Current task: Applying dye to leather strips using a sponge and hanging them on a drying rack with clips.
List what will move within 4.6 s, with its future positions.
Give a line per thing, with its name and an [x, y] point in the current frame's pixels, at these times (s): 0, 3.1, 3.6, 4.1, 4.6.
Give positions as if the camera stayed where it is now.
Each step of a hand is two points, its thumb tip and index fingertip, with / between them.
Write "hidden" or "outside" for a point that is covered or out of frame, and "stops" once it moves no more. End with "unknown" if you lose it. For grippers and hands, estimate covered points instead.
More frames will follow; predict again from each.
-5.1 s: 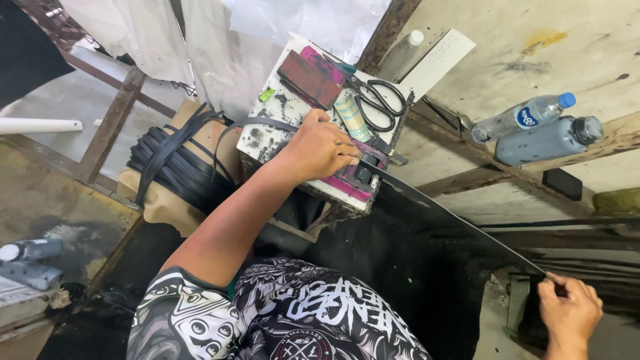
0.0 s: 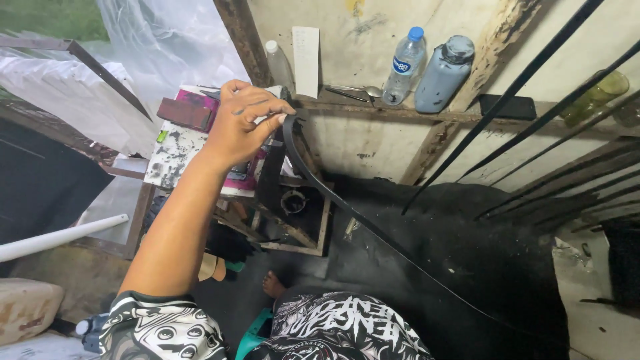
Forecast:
long black leather strip: [400, 252] [226, 136] [196, 157] [173, 162] [201, 164]
left hand: [287, 116]/[289, 116] [98, 101]/[107, 96] [113, 148]/[119, 144] [103, 158]/[103, 159] [121, 155]/[132, 165]
right hand: [601, 346]/[600, 349] [340, 182]/[340, 179] [289, 170]/[282, 164] [257, 165]/[244, 160] [292, 167]/[280, 165]

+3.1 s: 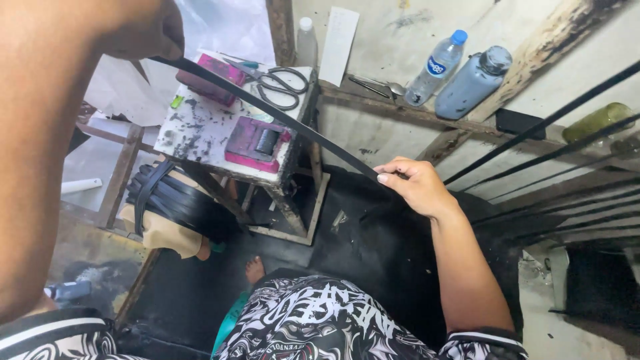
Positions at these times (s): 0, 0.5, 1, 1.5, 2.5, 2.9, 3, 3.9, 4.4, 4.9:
long black leather strip: [275, 113] [224, 130] [194, 132] [228, 138] [341, 167] [392, 182] [406, 184] [489, 164] [507, 157] [507, 185]
left hand: [144, 52]/[149, 48] [129, 107]/[133, 103] [110, 116]/[110, 117] [136, 116]/[146, 129] [257, 129]/[256, 137] [302, 147]/[299, 157] [313, 159]/[317, 161] [347, 184]/[344, 191] [346, 191]/[342, 195] [329, 184]/[323, 185]
right hand: [380, 177]/[378, 174] [324, 158]/[318, 151] [290, 148]/[278, 141] [327, 155]/[316, 151] [437, 196]/[429, 195] [484, 218]/[480, 209] [495, 227]/[488, 218] [521, 231]/[524, 226] [516, 215]/[527, 210] [505, 240]/[509, 231]

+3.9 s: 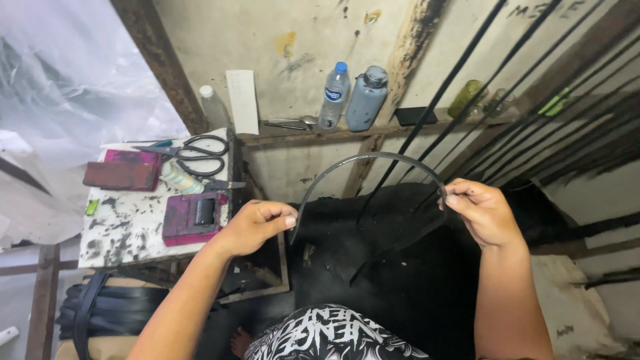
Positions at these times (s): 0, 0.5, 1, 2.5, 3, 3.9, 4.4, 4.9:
long black leather strip: [400, 158] [408, 149] [417, 170] outside outside outside outside outside
left hand: [294, 218]/[295, 225] [296, 225]/[294, 231] [278, 225]/[273, 229] outside outside outside outside unknown
right hand: [446, 201]/[446, 196] [435, 190]/[441, 183] [437, 213]/[437, 204] outside outside outside outside outside

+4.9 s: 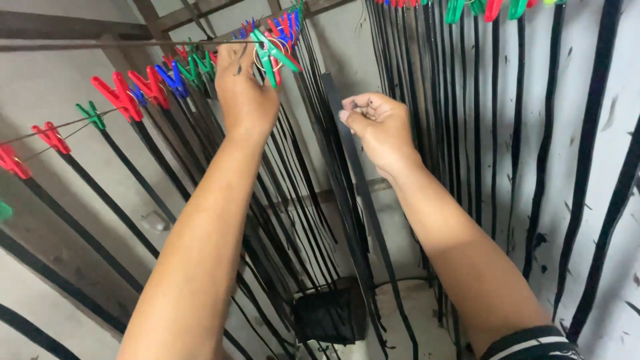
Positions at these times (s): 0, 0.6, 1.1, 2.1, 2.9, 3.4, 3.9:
long black leather strip: [368, 210] [356, 186] [355, 191] [335, 197] [341, 208] [342, 211] [339, 214]
left hand: [267, 70]/[265, 33] [262, 40]/[261, 46] [268, 47]/[276, 27] [275, 57]/[274, 23] unknown
right hand: [343, 113]/[344, 104] [329, 99]/[325, 86] [321, 94]/[313, 79] [329, 162]/[318, 148] [347, 191]/[332, 177] [355, 210]/[341, 197] [357, 222]/[343, 210]

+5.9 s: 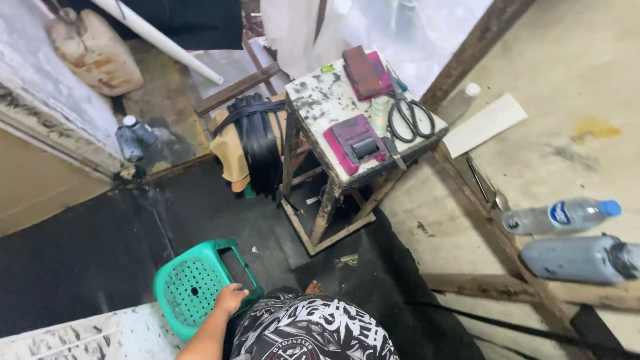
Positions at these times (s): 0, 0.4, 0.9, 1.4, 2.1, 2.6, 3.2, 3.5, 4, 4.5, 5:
long black leather strip: hidden hidden hidden [270, 111] [259, 85] [239, 125] [300, 132] [317, 130] [316, 136] [307, 151] [307, 89]
left hand: [251, 289]/[244, 283] [256, 258]/[252, 256] [249, 152]/[244, 148] [249, 124]/[246, 119] [246, 109]/[251, 108] [221, 94]/[224, 93] [212, 56]/[214, 57] [215, 56]/[220, 59] [239, 87]/[241, 101] [276, 143]/[278, 150] [278, 66]/[282, 63]
right hand: [372, 351]/[376, 345] [365, 273]/[367, 267] [358, 310]/[360, 308] [304, 298]/[310, 301] [265, 165]/[269, 165] [266, 177]/[262, 183] [413, 234]/[417, 228] [447, 217]/[455, 217] [425, 160]/[433, 151] [360, 166]/[363, 157] [390, 185]/[394, 182]

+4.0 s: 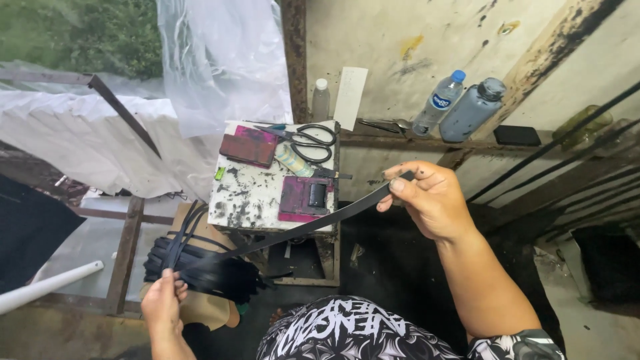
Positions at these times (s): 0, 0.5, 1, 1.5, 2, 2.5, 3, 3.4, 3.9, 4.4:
long black leather strip: [285, 236] [312, 262] [252, 222] [260, 187] [248, 185] [218, 176] [210, 185] [233, 194] [219, 214] [219, 211]
left hand: [166, 270]/[179, 275] [278, 281]/[282, 282] [224, 239]/[221, 232] [218, 200]/[218, 197] [207, 192]/[204, 187] [167, 182]/[161, 181] [156, 186]/[152, 187] [229, 199]/[227, 185] [303, 193]/[302, 189] [307, 193]/[306, 188]
right hand: [394, 186]/[390, 175] [365, 234]/[359, 226] [371, 210]/[370, 205] [321, 187]/[326, 186] [323, 186]/[327, 185] [319, 189]/[313, 184] [319, 193]/[307, 187] [313, 193]/[309, 192] [314, 192]/[318, 195] [332, 190]/[338, 195]

